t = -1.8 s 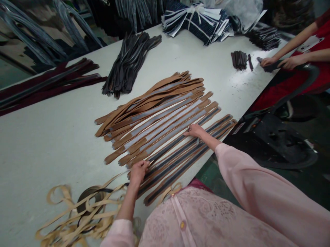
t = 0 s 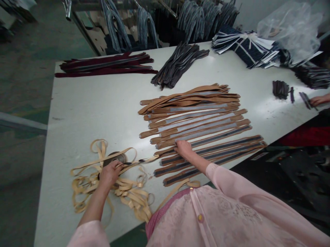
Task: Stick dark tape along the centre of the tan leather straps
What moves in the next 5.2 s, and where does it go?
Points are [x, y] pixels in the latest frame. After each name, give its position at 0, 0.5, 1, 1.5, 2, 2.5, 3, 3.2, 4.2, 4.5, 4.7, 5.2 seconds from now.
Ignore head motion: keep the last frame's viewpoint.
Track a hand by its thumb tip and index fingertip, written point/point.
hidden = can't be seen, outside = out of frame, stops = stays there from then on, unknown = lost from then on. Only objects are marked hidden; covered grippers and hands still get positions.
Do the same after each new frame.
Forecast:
small thread snips: [176, 144] [167, 147] [165, 148] [164, 147] [162, 156] [156, 156] hidden hidden [249, 125] [255, 123] [259, 123] [265, 129]
dark tape strip: [150, 158] [136, 165] [135, 162] [154, 155] [154, 155] [153, 156] [159, 150] [161, 150] [233, 125] [244, 129] [246, 128] [200, 145]
yellow tape backing paper: [108, 187] [108, 187] [109, 186] [105, 186] [105, 186] [105, 186] [105, 186] [105, 186] [105, 186] [157, 154] [157, 154] [170, 157]
left hand: [123, 165]/[122, 166] [109, 173]/[106, 177] [107, 169]/[104, 163] [152, 159]/[153, 159] [150, 155]/[151, 160] [151, 155]/[151, 160] [173, 150]/[172, 152] [176, 153]/[175, 155] [236, 126]/[231, 130] [244, 131]/[238, 133] [246, 133]/[236, 127] [180, 156]/[171, 152]
right hand: [175, 149]/[177, 146] [164, 153]/[168, 150] [159, 154]/[167, 148] [158, 154]/[167, 148] [165, 161]/[164, 157] [159, 161]/[158, 156] [200, 137]/[199, 136] [224, 133]/[221, 134] [246, 128]/[241, 126] [252, 127]/[251, 128] [255, 125]/[255, 128] [259, 132]/[255, 131]

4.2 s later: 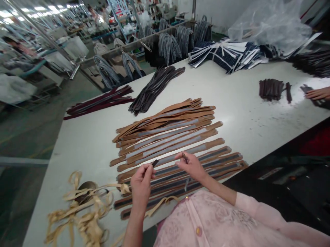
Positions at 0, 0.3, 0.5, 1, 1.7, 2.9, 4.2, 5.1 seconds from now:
small thread snips: [185, 158] [178, 160] [183, 159] [212, 159] [136, 192] [174, 220] hidden [223, 155]
dark tape strip: [154, 164] [165, 168] [170, 166] [134, 183] [116, 189] [137, 232] [165, 195] [203, 161]
yellow tape backing paper: [85, 216] [130, 182] [128, 182] [147, 184] [149, 184] [156, 184] hidden [133, 174]
left hand: [153, 166]/[155, 169] [164, 171]/[165, 171] [169, 172]/[166, 163] [120, 194]/[116, 189] [108, 192]/[112, 189] [104, 201]/[112, 187] [162, 200]/[163, 199] [193, 169]/[189, 170]
right hand: [178, 163]/[177, 160] [170, 167]/[171, 167] [177, 163]/[178, 165] [203, 164]/[204, 160] [131, 198]/[130, 194] [170, 217]/[167, 213] unknown

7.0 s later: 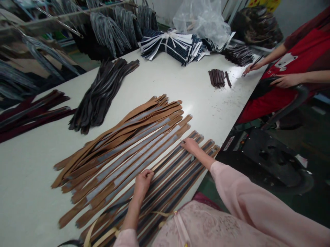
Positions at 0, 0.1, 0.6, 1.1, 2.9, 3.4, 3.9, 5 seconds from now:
small thread snips: [184, 142] [183, 143] [183, 143] [176, 145] [139, 183] stops
dark tape strip: [167, 159] [164, 163] [140, 185] [138, 185] outside outside [103, 219] [100, 230]
yellow tape backing paper: [101, 230] [101, 230] [101, 230] [101, 230] hidden hidden outside outside
left hand: [153, 173]/[153, 177] [147, 179]/[148, 182] [99, 223]/[98, 225] [100, 223]/[99, 227] unknown
right hand: [182, 146]/[184, 145] [182, 146]/[184, 146] [179, 150]/[185, 148] [174, 152]/[177, 149] [135, 193]/[143, 188] stops

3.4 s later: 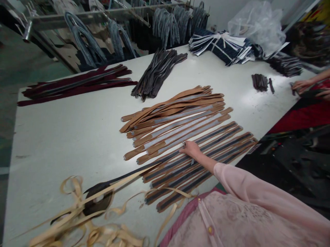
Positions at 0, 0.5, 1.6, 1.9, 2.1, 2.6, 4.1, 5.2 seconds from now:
small thread snips: [184, 145] [185, 145] [185, 145] [183, 145] [167, 156] [151, 164] [139, 175] hidden
dark tape strip: [131, 174] [153, 161] [156, 165] [153, 166] [146, 170] [128, 183] [123, 196] [138, 182]
right hand: [181, 151]/[186, 148] [181, 151]/[187, 148] [181, 151]/[186, 149] [181, 151]/[186, 148] [168, 160]/[169, 158] [148, 171]/[154, 165] [143, 171]/[142, 172] [222, 133]/[217, 131]

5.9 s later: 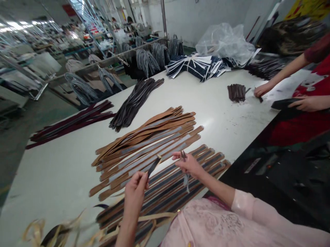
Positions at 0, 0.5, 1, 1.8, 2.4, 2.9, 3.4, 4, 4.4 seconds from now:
small thread snips: [184, 157] [178, 159] [198, 155] [212, 137] [201, 133] [201, 132] [203, 131] [193, 142] [188, 142]
dark tape strip: [153, 167] [174, 161] [177, 155] [183, 150] [171, 151] [172, 152] [176, 155] [152, 167] [151, 168]
yellow tape backing paper: [88, 233] [138, 199] [154, 185] stops
left hand: [147, 174]/[147, 180] [170, 165]/[167, 154] [176, 160]/[176, 162] [165, 161]/[163, 164] [151, 163]/[149, 167] [150, 163]/[150, 167] unknown
right hand: [177, 161]/[174, 154] [170, 165]/[172, 169] [185, 160]/[185, 153] [205, 138]/[205, 141] [199, 135]/[199, 137] [199, 135]/[202, 133] [203, 136]/[204, 135] [188, 146]/[194, 145] [186, 148]/[189, 146]

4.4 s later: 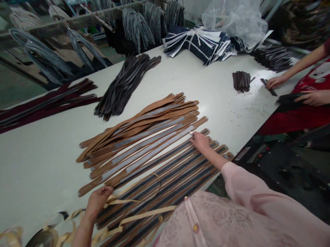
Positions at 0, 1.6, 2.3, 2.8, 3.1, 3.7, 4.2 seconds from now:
small thread snips: [192, 134] [173, 152] [174, 151] [173, 150] [173, 151] [137, 171] [132, 175]
dark tape strip: [152, 164] [148, 173] [160, 161] [136, 177] [126, 182] [102, 198] [85, 210]
left hand: [114, 189]/[112, 192] [52, 201]/[57, 193] [149, 169]/[149, 168] [105, 196]/[105, 197] [87, 207]/[86, 210] [68, 222]/[69, 224] [41, 239]/[39, 243]
right hand: [190, 141]/[193, 139] [167, 157]/[176, 154] [168, 157]/[176, 152] [168, 156]/[176, 152] [168, 157]/[177, 153] [132, 177]/[139, 176] [129, 182]/[136, 177]

